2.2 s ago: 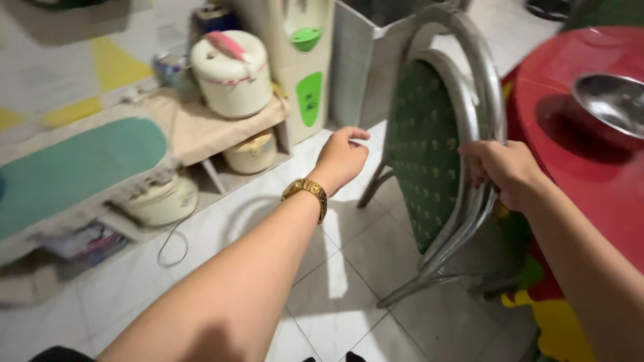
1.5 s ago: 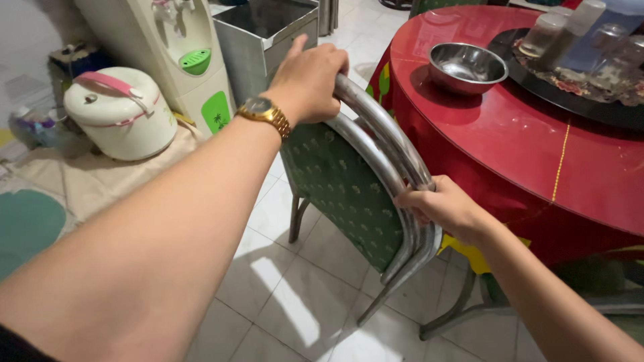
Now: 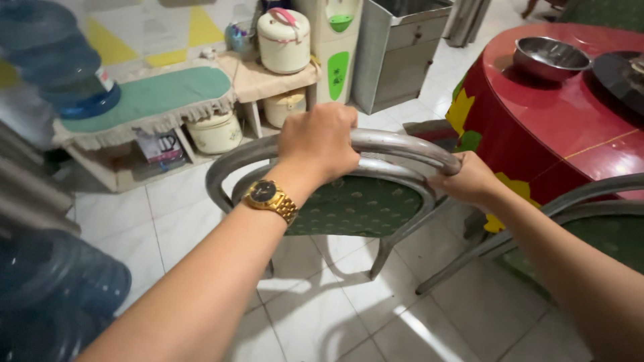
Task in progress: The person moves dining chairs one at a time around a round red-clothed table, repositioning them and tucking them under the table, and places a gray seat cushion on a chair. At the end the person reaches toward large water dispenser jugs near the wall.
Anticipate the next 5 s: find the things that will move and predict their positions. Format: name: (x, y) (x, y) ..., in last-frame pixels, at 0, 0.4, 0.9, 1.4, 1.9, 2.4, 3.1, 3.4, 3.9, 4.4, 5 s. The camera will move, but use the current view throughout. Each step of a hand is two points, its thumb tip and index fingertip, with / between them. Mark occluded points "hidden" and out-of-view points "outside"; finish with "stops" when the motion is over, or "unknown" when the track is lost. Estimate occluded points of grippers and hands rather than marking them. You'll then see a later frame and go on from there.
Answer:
green-backed metal chair with gray seat: (347, 201) (353, 234) (333, 278) (318, 272) outside outside (425, 266) stops
green-backed metal chair with green seat: (594, 246) (594, 246) (594, 246) (594, 246) (594, 246) (594, 246) (594, 246) (593, 260) (596, 265) (582, 305) (532, 303)
left hand: (343, 144)/(349, 132) (349, 188)/(350, 173) (303, 296)/(290, 276) outside outside outside/(64, 347) (627, 193)/outside outside outside outside outside
right hand: (431, 180)/(437, 179) (428, 192)/(435, 190) (428, 200)/(434, 196) (443, 192)/(439, 187) (403, 243)/(407, 233) (337, 286)/(335, 269) outside outside outside outside outside

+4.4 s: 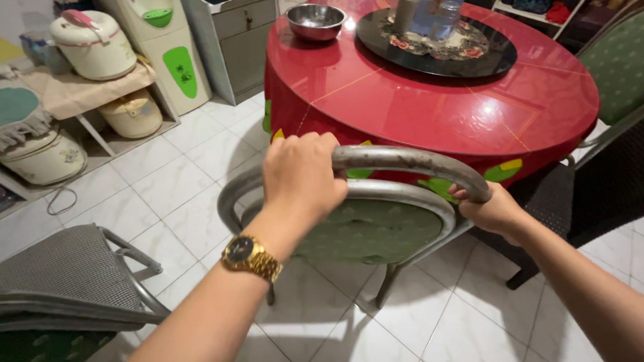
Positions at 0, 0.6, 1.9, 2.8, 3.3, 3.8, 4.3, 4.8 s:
green-backed metal chair with green seat: (352, 229) (299, 242) (188, 116) (162, 55) (174, 33) (181, 11) (182, 3) (186, 1)
left hand: (334, 171)/(331, 160) (264, 169)/(258, 163) (99, 23)/(81, 25) (141, 30)/(123, 20) (155, 5)/outside outside outside outside
right hand: (464, 207)/(452, 192) (411, 198)/(397, 192) (227, 113)/(225, 101) (149, 76)/(159, 50) (152, 44)/(170, 27) (149, 23)/(176, 6) (153, 10)/(171, 1) (160, 10)/outside

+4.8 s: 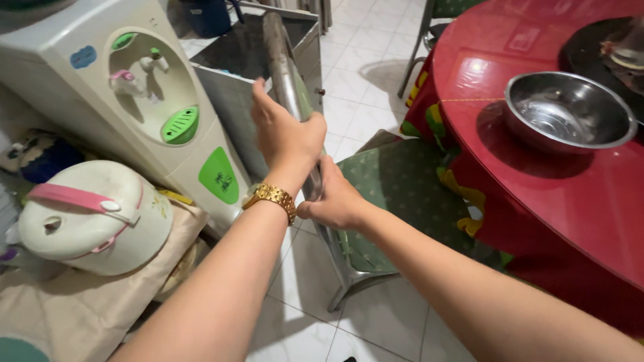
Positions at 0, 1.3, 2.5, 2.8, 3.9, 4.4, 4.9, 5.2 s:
green-backed metal chair with green seat: (372, 191) (475, 250) stops
left hand: (311, 116)/(259, 81) outside outside outside outside outside outside outside
right hand: (299, 210)/(312, 153) outside outside outside outside outside outside outside

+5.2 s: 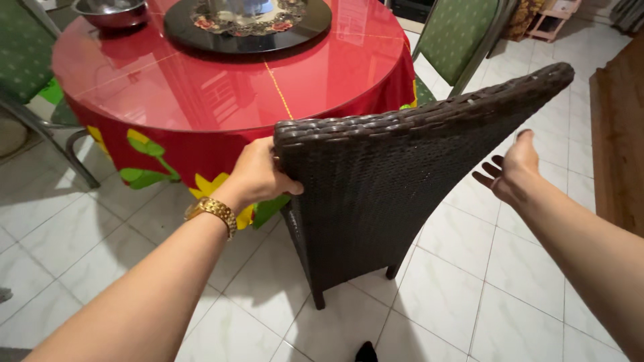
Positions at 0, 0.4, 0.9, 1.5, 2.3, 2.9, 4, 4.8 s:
dark brown wicker chair: (372, 201) (338, 215) (299, 250) (213, 269) (96, 286) (20, 313) outside outside
left hand: (297, 190)/(296, 156) (242, 217)/(236, 177) (180, 300)/(163, 254) outside outside outside outside outside
right hand: (526, 130)/(512, 143) (515, 116)/(498, 128) (445, 99)/(406, 107) (349, 163)/(319, 160) (192, 243)/(181, 214) (21, 290)/(37, 255) outside outside

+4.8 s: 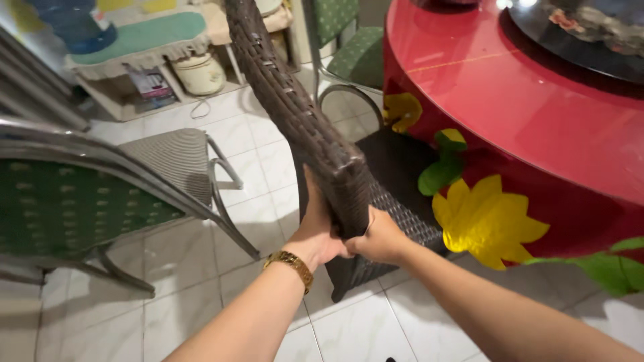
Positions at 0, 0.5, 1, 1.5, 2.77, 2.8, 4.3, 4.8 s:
green-backed metal chair with gray seat: (96, 201) (96, 201) (96, 201) (96, 201) (56, 180) (59, 180) (102, 322) outside
dark brown wicker chair: (352, 181) (356, 189) (355, 187) (363, 199) (323, 145) stops
left hand: (305, 166)/(360, 180) (317, 133)/(347, 165) (360, 66)/(293, 71) (366, 58)/(305, 70) outside outside outside outside
right hand: (348, 249)/(348, 224) (361, 231)/(364, 205) (360, 159)/(377, 112) (374, 162)/(387, 120) (151, 119)/(148, 74) (149, 118)/(147, 76) (224, 196)/(223, 178) (338, 309)/(337, 302)

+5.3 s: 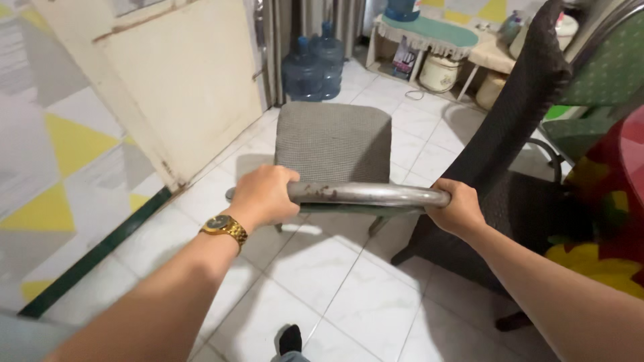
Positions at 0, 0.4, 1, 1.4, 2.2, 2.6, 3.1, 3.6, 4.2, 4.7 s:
green-backed metal chair with gray seat: (337, 186) (321, 230) outside outside hidden hidden hidden hidden hidden hidden
left hand: (290, 206)/(295, 192) (277, 261)/(282, 249) outside outside unknown
right hand: (430, 204)/(433, 202) (427, 243)/(432, 240) outside/(451, 358) outside unknown

